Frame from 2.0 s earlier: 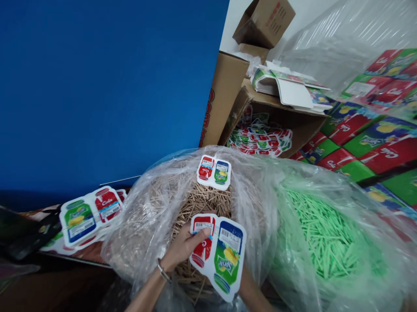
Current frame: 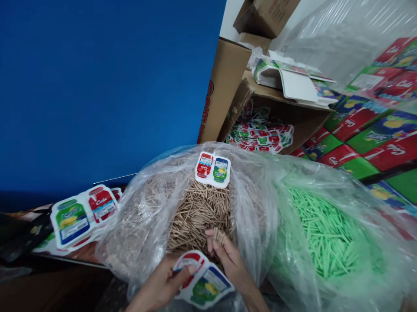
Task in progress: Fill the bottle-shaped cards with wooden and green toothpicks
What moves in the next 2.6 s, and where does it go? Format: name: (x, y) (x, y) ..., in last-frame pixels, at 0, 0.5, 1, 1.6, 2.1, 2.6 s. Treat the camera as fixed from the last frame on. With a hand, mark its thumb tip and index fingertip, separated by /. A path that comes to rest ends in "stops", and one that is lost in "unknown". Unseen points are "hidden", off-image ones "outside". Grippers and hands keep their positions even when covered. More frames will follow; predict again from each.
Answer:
red and green bottle-shaped card: (203, 281) (191, 264) (190, 267) (198, 277) (204, 289) (203, 291)
bunch of wooden toothpicks: (220, 236) (228, 253) (229, 257) (232, 256) (221, 246) (213, 248)
left hand: (197, 266)/(189, 282) (191, 246)/(187, 252) (190, 247)/(187, 254) (195, 254)/(196, 263) (206, 267)/(205, 268) (199, 262)/(196, 285)
right hand: (217, 240)/(206, 235) (227, 255)/(217, 243) (227, 258)/(218, 245) (229, 258)/(220, 245) (217, 242)/(206, 247) (213, 258)/(209, 229)

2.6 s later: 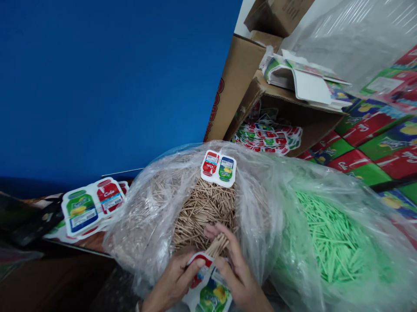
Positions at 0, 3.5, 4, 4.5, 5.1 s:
red and green bottle-shaped card: (207, 286) hidden hidden (220, 251) (213, 257)
bunch of green toothpicks: hidden hidden hidden (275, 234) (218, 232)
right hand: (218, 254)/(215, 226) (363, 244)/(351, 243) (351, 236)/(341, 239) (277, 234)/(262, 244) (212, 247)/(206, 242)

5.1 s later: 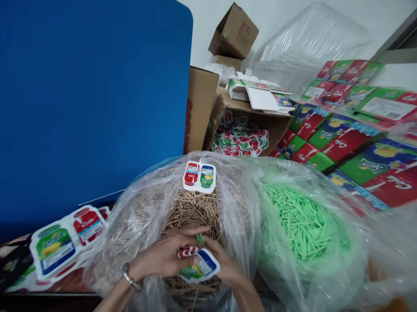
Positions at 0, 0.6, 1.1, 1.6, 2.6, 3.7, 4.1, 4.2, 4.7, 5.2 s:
red and green bottle-shaped card: (197, 263) (172, 261) (182, 267) (182, 270) (185, 269) (206, 273) (204, 270) (204, 270) (198, 266) (192, 268)
bunch of green toothpicks: (201, 238) (216, 241) (220, 252) (221, 253) (223, 254) (219, 239) (222, 246) (221, 244) (213, 244) (193, 251)
left hand: (198, 260)/(209, 258) (180, 247)/(177, 255) (186, 249)/(183, 263) (189, 252)/(184, 266) (193, 255)/(187, 269) (197, 267)/(200, 278) (201, 272)/(198, 278) (201, 273)/(198, 278) (200, 270)/(198, 269) (197, 266)/(195, 267)
right hand: (195, 253)/(191, 251) (215, 242)/(208, 250) (218, 251)/(209, 254) (219, 254)/(209, 252) (221, 255)/(211, 253) (217, 230)/(212, 237) (222, 240)/(214, 247) (222, 235)/(215, 240) (213, 257)/(207, 234) (210, 251)/(206, 251)

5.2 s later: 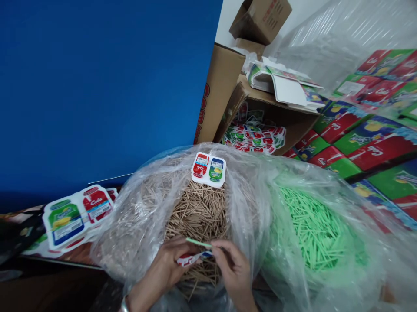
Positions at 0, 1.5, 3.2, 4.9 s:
red and green bottle-shaped card: (194, 258) (182, 242) (172, 178) (172, 178)
red and green bottle-shaped card: (208, 170) (208, 170) (207, 165) (184, 283)
left hand: (202, 258)/(199, 258) (185, 234)/(180, 237) (199, 155)/(196, 152) (178, 271)/(181, 289)
right hand: (216, 246)/(212, 246) (193, 238)/(188, 231) (204, 272)/(194, 261) unknown

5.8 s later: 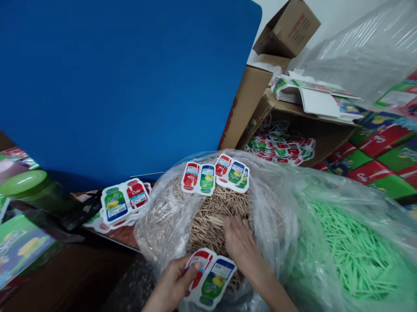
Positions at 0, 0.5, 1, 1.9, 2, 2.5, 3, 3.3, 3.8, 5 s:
red and green bottle-shaped card: (210, 278) (231, 278) (234, 262) (208, 261) (209, 260) (217, 270) (211, 269) (210, 274) (207, 277) (207, 279)
bunch of wooden toothpicks: hidden hidden hidden (241, 240) (241, 240) (242, 239) (236, 242) (227, 249) (221, 253) (219, 252)
left hand: (201, 260)/(202, 275) (219, 250)/(226, 259) (219, 242)/(225, 245) (208, 244)/(205, 252) (209, 241)/(206, 251) (213, 246)/(206, 261) (215, 250)/(210, 256) (216, 256)/(210, 261) (215, 256)/(215, 261) (209, 256)/(209, 260)
right hand: (234, 230)/(222, 224) (219, 249)/(215, 250) unknown

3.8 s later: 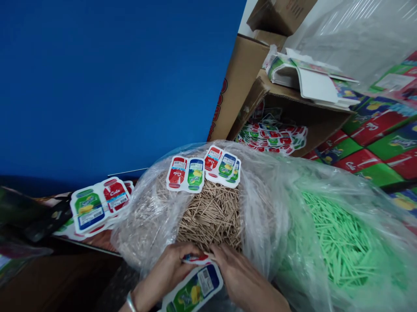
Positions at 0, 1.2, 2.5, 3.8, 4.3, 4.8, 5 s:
red and green bottle-shaped card: (194, 285) (193, 287) (204, 299) (184, 243) (188, 254) (212, 280) (214, 281)
single wooden toothpick: hidden hidden hidden hidden hidden (258, 289) (245, 286)
left hand: (202, 261)/(203, 266) (196, 261)/(196, 265) (209, 272)/(204, 284) (170, 231)/(166, 247) (174, 238)/(172, 255) (201, 272)/(210, 261) (204, 272)/(212, 262)
right hand: (231, 275)/(207, 250) (219, 260)/(206, 246) (211, 262)/(202, 240) (220, 277)/(216, 282) (216, 270)/(208, 271) (263, 290)/(260, 280) (248, 287)/(244, 282)

